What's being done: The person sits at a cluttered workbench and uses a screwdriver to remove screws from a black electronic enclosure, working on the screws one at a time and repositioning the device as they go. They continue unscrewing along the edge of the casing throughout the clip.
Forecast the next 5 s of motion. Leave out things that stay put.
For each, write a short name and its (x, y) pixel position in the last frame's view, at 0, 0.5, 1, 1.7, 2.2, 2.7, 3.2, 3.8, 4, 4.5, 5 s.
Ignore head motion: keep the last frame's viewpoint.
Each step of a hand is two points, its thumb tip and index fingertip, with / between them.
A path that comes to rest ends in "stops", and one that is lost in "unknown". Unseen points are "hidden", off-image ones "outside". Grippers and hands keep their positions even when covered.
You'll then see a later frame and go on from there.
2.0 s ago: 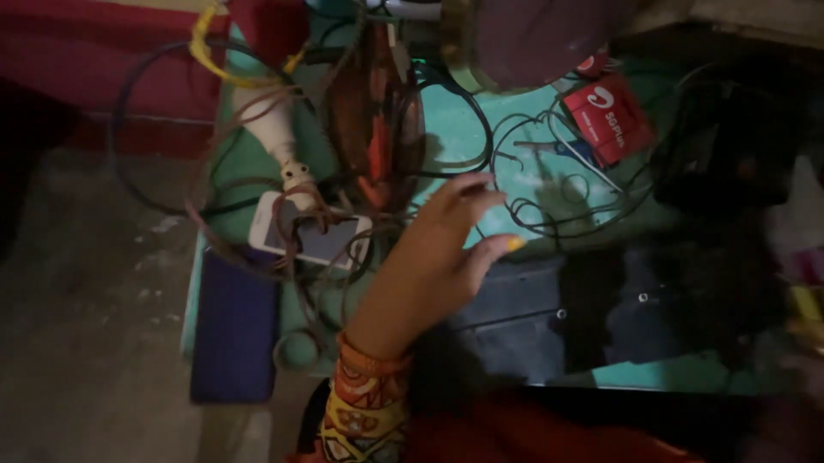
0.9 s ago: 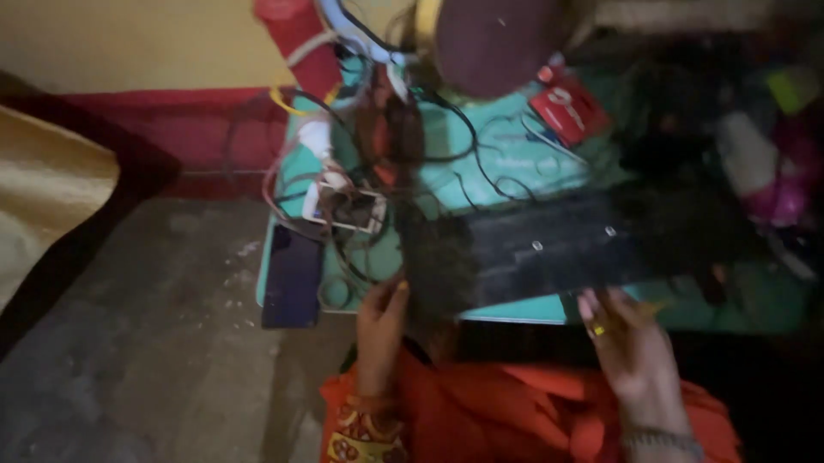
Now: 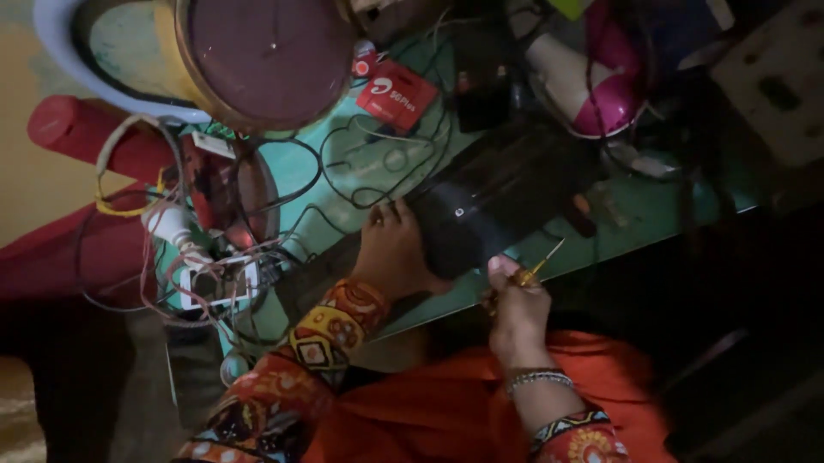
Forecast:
black keyboard casing: (435, 224) (440, 225) (418, 218) (414, 231) (422, 235) (423, 235) (429, 237) (427, 234) stops
yellow screwdriver: (528, 275) (529, 277) (576, 267) (502, 237) (492, 244) (489, 244) (475, 237) (497, 239) (496, 237) (481, 227) (493, 233)
left hand: (448, 294)/(395, 199) (451, 295)/(397, 202) (456, 280)/(388, 185) (453, 256)/(478, 266) (441, 247)/(468, 251) (442, 248)/(466, 248) (453, 257)/(471, 262) (445, 246)/(476, 250) stops
right hand: (494, 263)/(494, 258) (494, 261)/(494, 261) (561, 281)/(556, 259) (504, 237)/(512, 236) (492, 240)/(497, 239) (487, 239)/(502, 235) (469, 248)/(473, 229) (496, 240)/(513, 250) (490, 234)/(506, 242) (473, 234)/(487, 226) (527, 241)/(489, 227)

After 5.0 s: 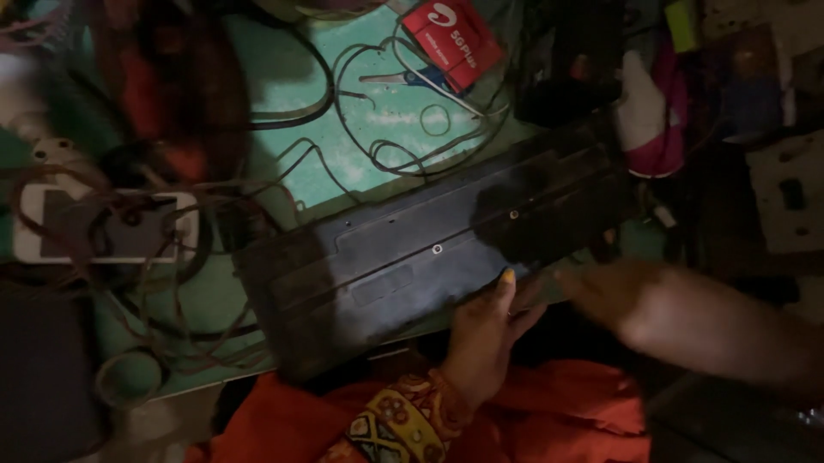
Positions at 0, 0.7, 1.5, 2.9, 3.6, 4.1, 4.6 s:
yellow screwdriver: (569, 278) (576, 247) (589, 297) (570, 271) (576, 273) (569, 270) (588, 298)
right hand: (621, 306)/(570, 270) (621, 285)/(596, 252) (610, 298)/(598, 288) (572, 263)/(576, 292) (571, 289)/(559, 276) (611, 301)/(560, 267) (548, 287)/(554, 277)

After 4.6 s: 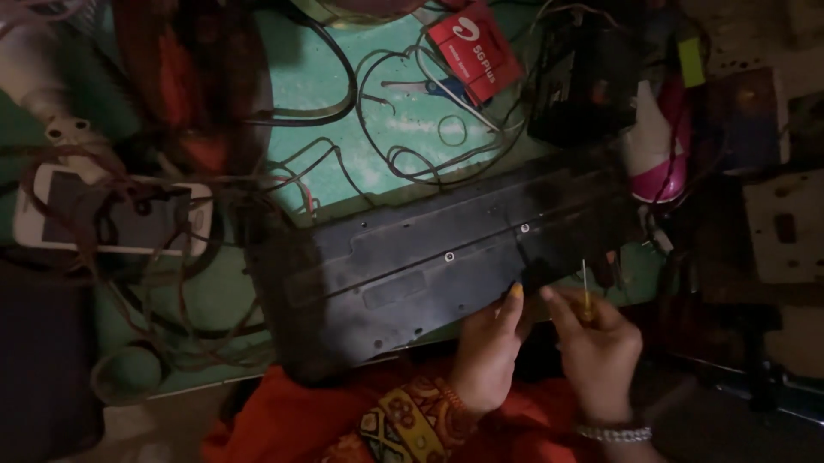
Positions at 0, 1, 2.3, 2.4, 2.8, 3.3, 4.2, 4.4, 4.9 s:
yellow screwdriver: (587, 309) (639, 330) (607, 332) (606, 331) (600, 331) (597, 327) (590, 313) (574, 309) (583, 306)
left hand: (511, 284)/(526, 274) (514, 299)/(528, 305) (506, 288)/(517, 293) (501, 294)/(504, 314) (500, 295)/(507, 313) (507, 292)/(524, 294) (501, 304)/(517, 302) (500, 295)/(523, 302) (503, 291)/(529, 306)
right hand: (549, 295)/(555, 285) (646, 331)/(652, 313) (626, 338)/(623, 330) (620, 336)/(616, 329) (613, 330)/(609, 323) (604, 325)/(604, 330) (600, 306)/(613, 333) (589, 321)/(594, 329) (589, 299)/(583, 317)

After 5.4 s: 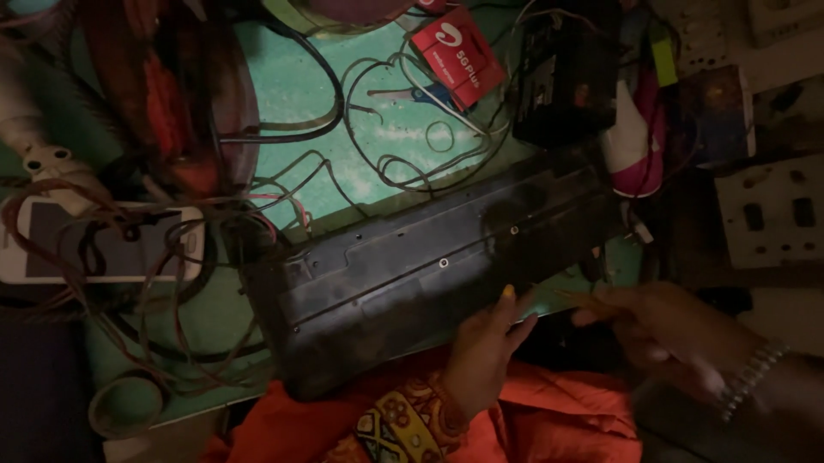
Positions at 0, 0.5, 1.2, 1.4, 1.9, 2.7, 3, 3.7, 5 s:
yellow screwdriver: (588, 301) (584, 297) (578, 290) (576, 292) (575, 322) (574, 301) (573, 289) (569, 290) (575, 287)
left hand: (506, 291)/(531, 301) (504, 290)/(530, 303) (506, 292)/(506, 322) (509, 288)/(528, 311) (510, 287)/(526, 288) (504, 292)/(518, 288) (507, 285)/(515, 291) (508, 282)/(528, 302) (505, 281)/(520, 285)
right hand: (604, 283)/(586, 327) (592, 279)/(581, 313) (594, 309)/(549, 278) (593, 323)/(569, 286) (585, 345)/(586, 320) (579, 323)/(575, 298) (580, 289)/(579, 292) (567, 284)/(571, 301) (553, 285)/(557, 279)

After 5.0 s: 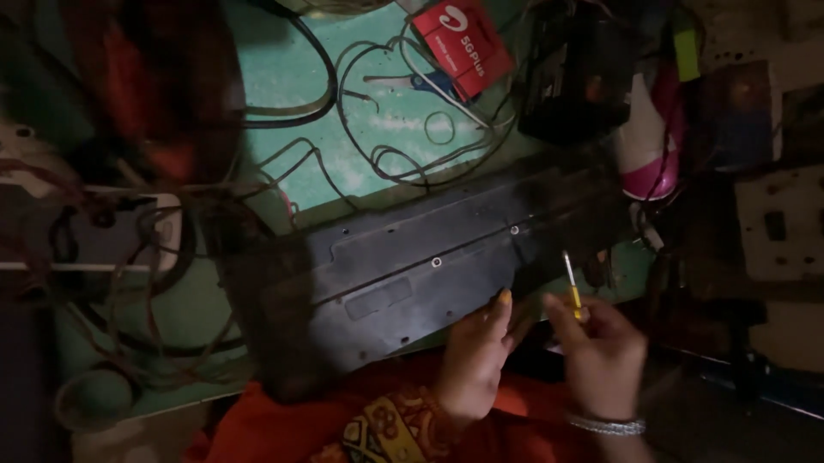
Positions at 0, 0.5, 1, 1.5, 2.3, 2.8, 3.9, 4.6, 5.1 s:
yellow screwdriver: (577, 306) (535, 295) (626, 290) (562, 339) (573, 321) (568, 300) hidden (678, 383) (624, 377)
left hand: (501, 295)/(518, 299) (493, 295)/(501, 309) (494, 289)/(505, 301) (501, 293)/(517, 308) (493, 300)/(507, 306) (489, 299)/(495, 321) (498, 298)/(514, 323) (493, 293)/(496, 309) (504, 292)/(524, 293)
right hand: (553, 303)/(558, 296) (532, 296)/(529, 270) (629, 293)/(614, 278) (576, 354)/(572, 339) (579, 333)/(570, 314) (560, 307)/(570, 311) (573, 306)/(569, 291) (643, 402)/(681, 339) (651, 370)/(633, 366)

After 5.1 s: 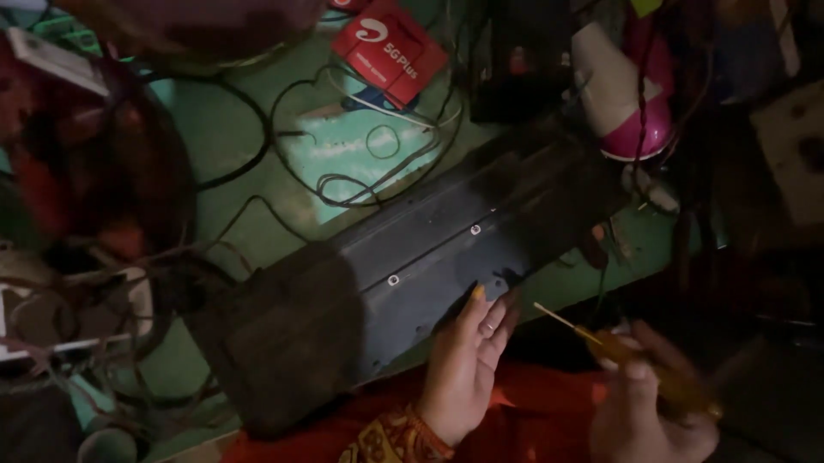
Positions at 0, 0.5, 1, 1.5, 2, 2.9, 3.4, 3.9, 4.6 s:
yellow screwdriver: (621, 356) (580, 334) (576, 339) (569, 317) (564, 288) (529, 283) (512, 318) (515, 305) (518, 287)
left hand: (473, 292)/(502, 286) (477, 293)/(482, 320) (479, 298)/(491, 317) (478, 302)/(503, 302) (479, 300)/(500, 305) (474, 302)/(501, 310) (479, 299)/(508, 312) (470, 286)/(497, 293) (470, 282)/(498, 287)
right hand: (642, 346)/(633, 342) (580, 329)/(597, 330) (580, 334)/(594, 335) (545, 305)/(561, 300) (550, 280)/(555, 277) (523, 301)/(500, 277) (537, 327)/(494, 315) unknown

